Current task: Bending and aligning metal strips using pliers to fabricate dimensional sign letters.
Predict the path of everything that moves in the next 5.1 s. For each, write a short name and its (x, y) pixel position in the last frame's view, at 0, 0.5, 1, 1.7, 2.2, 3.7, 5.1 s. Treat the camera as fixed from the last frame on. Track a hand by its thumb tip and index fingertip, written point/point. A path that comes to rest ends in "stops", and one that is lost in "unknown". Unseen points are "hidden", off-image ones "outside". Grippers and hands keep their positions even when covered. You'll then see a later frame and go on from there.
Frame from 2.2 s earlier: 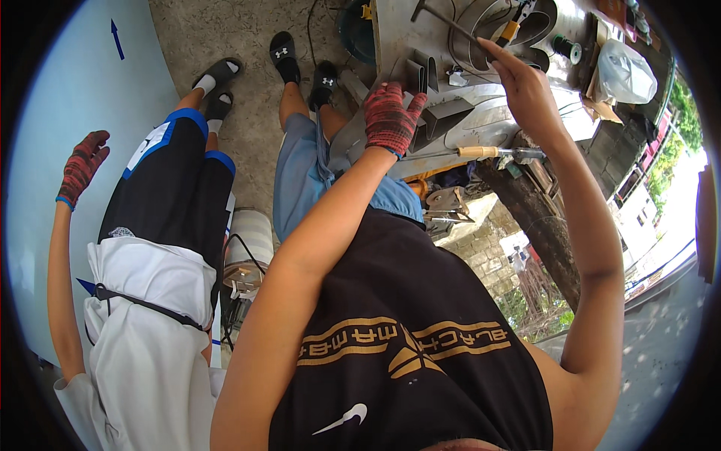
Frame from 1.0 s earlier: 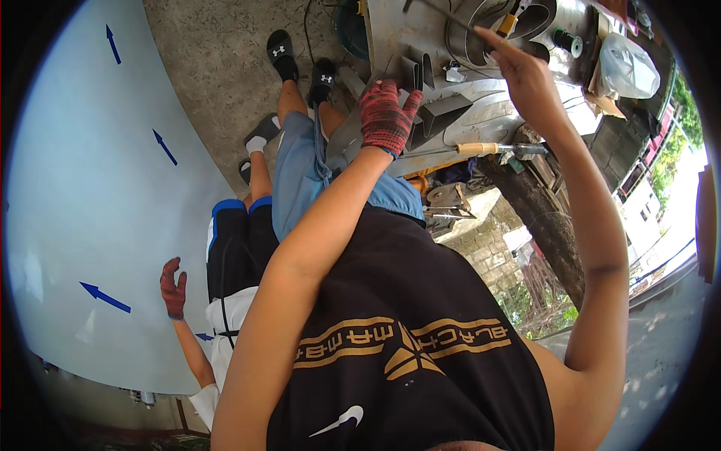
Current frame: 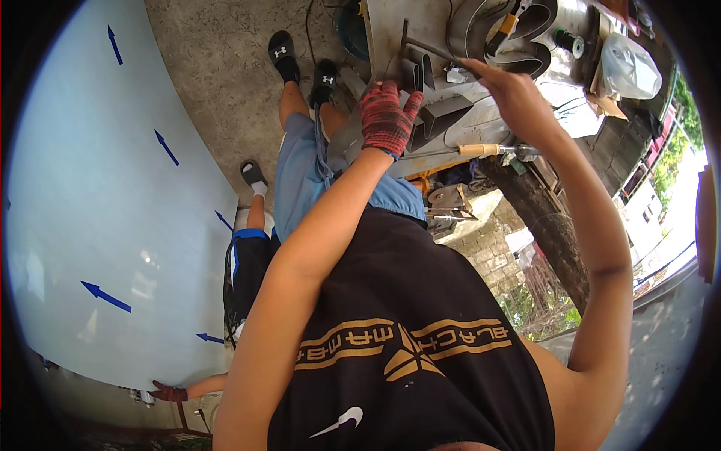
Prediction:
T-shaped metal hammer: (446, 56) (451, 65) (496, 90) (465, 64) (454, 53) (449, 59) (444, 58)
left hand: (420, 98)/(399, 93) (418, 96)/(396, 90) (405, 95)/(389, 72) (405, 87)/(385, 64) (414, 92)/(393, 68) (416, 94)/(397, 71) (416, 95)/(398, 73)
right hand: (491, 70)/(473, 47) (481, 79)/(467, 56) (509, 93)/(495, 78) (486, 87)/(480, 65) (487, 55)/(471, 32) (484, 71)/(468, 49) (487, 71)/(473, 50)

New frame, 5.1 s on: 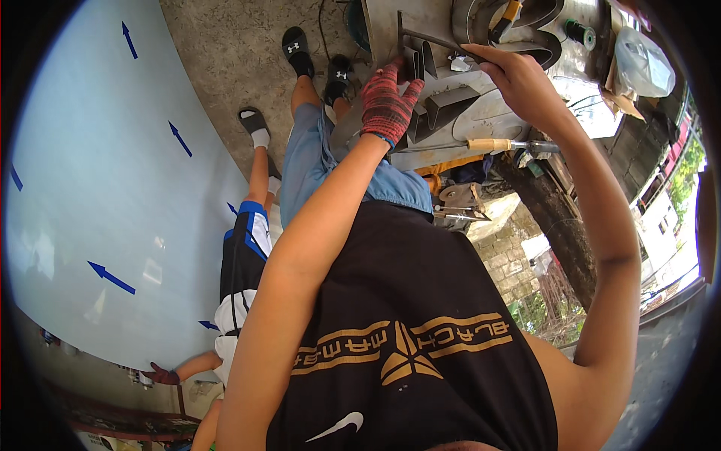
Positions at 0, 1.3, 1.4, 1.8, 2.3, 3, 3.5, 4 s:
T-shaped metal hammer: (445, 44) (471, 29) (482, 32) (460, 43) (448, 45) (454, 19) (466, 8) (478, 94)
oval sheet-metal sign emblem: (417, 108) (418, 107) (419, 106) (419, 106) (426, 106) (428, 108) (425, 106) (399, 106)
left hand: (421, 85)/(403, 63) (420, 84)/(400, 62) (419, 84)/(399, 61) (421, 82)/(402, 59) (425, 82)/(403, 60) (424, 82)/(405, 60) (424, 84)/(404, 60) (409, 92)/(387, 43)
right hand: (490, 56)/(475, 35) (506, 68)/(499, 50) (501, 78)/(496, 60) (491, 82)/(484, 58) (486, 69)/(471, 42) (498, 56)/(478, 31) (503, 53)/(487, 26) (489, 132)/(486, 108)

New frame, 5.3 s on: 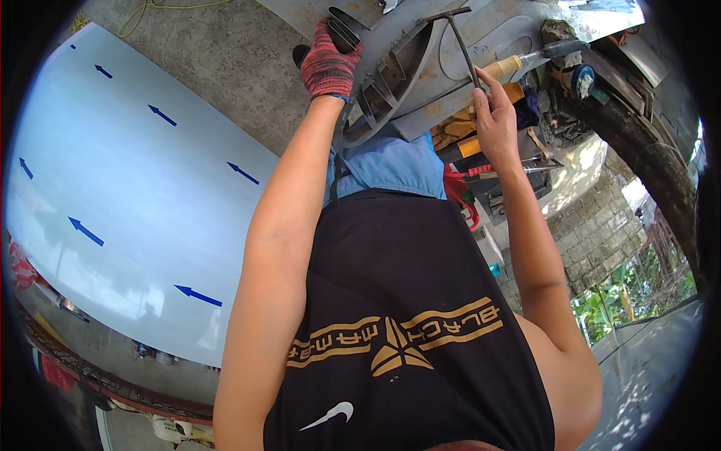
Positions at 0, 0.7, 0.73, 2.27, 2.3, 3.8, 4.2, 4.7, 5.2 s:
T-shaped metal hammer: (465, 54) (471, 52) (470, 53) (448, 57) (447, 57) (446, 75) (445, 69) stops
left hand: (361, 44)/(325, 20) (358, 45)/(323, 20) (358, 45)/(323, 20) (306, 95)/(297, 81) (306, 96)/(298, 83) (269, 147)/(265, 140) (275, 141)/(273, 135) stops
right hand: (475, 91)/(474, 71) (477, 86)/(476, 69) (477, 86)/(476, 69) (435, 89)/(450, 77) (435, 89)/(450, 77) (415, 144)/(420, 132) (408, 158)/(412, 147) (432, 166)/(437, 159) (419, 161)/(422, 154)

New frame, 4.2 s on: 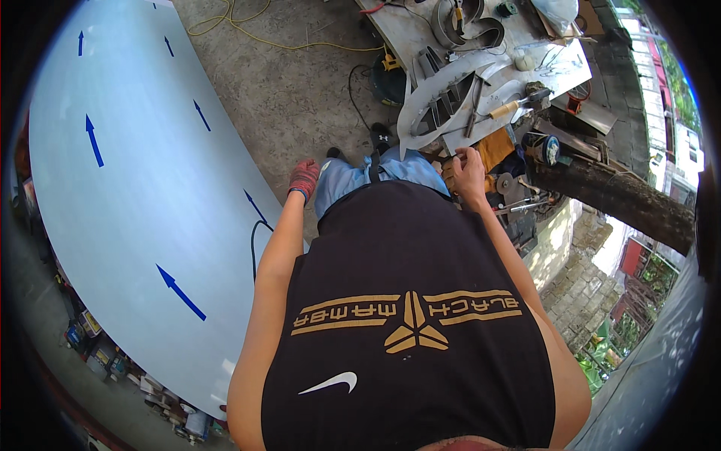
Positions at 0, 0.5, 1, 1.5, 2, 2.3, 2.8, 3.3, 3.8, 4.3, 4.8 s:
left hand: (315, 164)/(312, 161) (313, 160)/(312, 157) (310, 164)/(308, 161) (308, 166)/(306, 163) (305, 168)/(304, 164) (305, 165)/(304, 161) (304, 166)/(302, 161) stops
right hand: (457, 157)/(459, 150) (464, 182)/(465, 180) (457, 173)/(457, 171) (456, 177)/(456, 175) (449, 183)/(449, 181) (446, 185)/(447, 183) (446, 186)/(446, 184) (445, 185)/(444, 182) (443, 188)/(442, 186) (444, 189)/(444, 187) (441, 180)/(440, 179)

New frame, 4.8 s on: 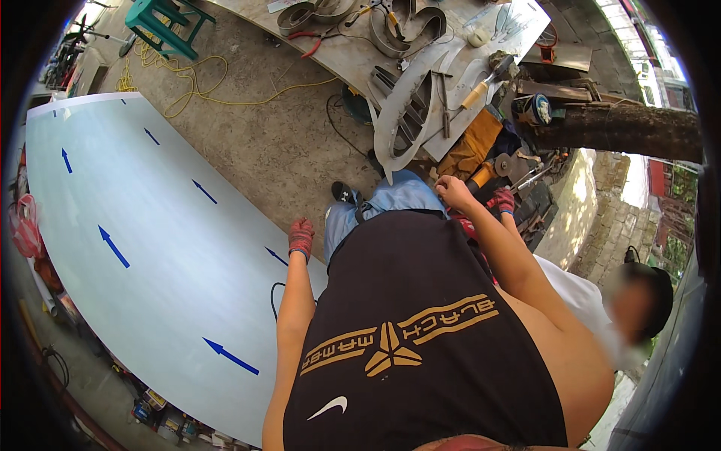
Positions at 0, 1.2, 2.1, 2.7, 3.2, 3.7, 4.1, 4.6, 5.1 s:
left hand: (309, 219)/(306, 215) (337, 213)/(332, 209) (341, 206)/(337, 202) (343, 209)/(338, 204) (346, 212)/(341, 208) (349, 215)/(343, 210) stops
right hand: (438, 187)/(437, 186) (428, 164)/(425, 165) (431, 160)/(431, 160) (432, 157)/(433, 157) (433, 156)/(435, 155) (434, 158)/(436, 157) (435, 158)/(436, 159) (435, 156)/(437, 155) (436, 152)/(437, 151)

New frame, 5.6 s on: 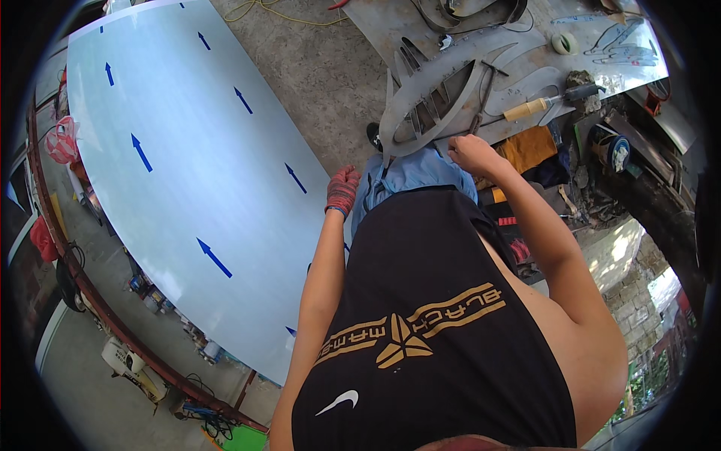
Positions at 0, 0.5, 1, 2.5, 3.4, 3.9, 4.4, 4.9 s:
oval sheet-metal sign emblem: (431, 96) (431, 96) (431, 96) (431, 96) (431, 96) (430, 103) (430, 106) (428, 110)
left hand: (354, 174)/(353, 167) (353, 175)/(353, 168) (355, 174)/(354, 167) (358, 172)/(356, 166) (361, 166)/(358, 157) (420, 95)/(398, 58) (422, 76)/(407, 50) (414, 72)/(406, 53)
right hand: (451, 152)/(456, 151) (451, 151)/(454, 149) (451, 150)/(456, 148) (455, 145)/(459, 143) (456, 140)/(460, 139) (438, 82)/(438, 72) (420, 70)/(422, 53) (419, 72)/(421, 62)

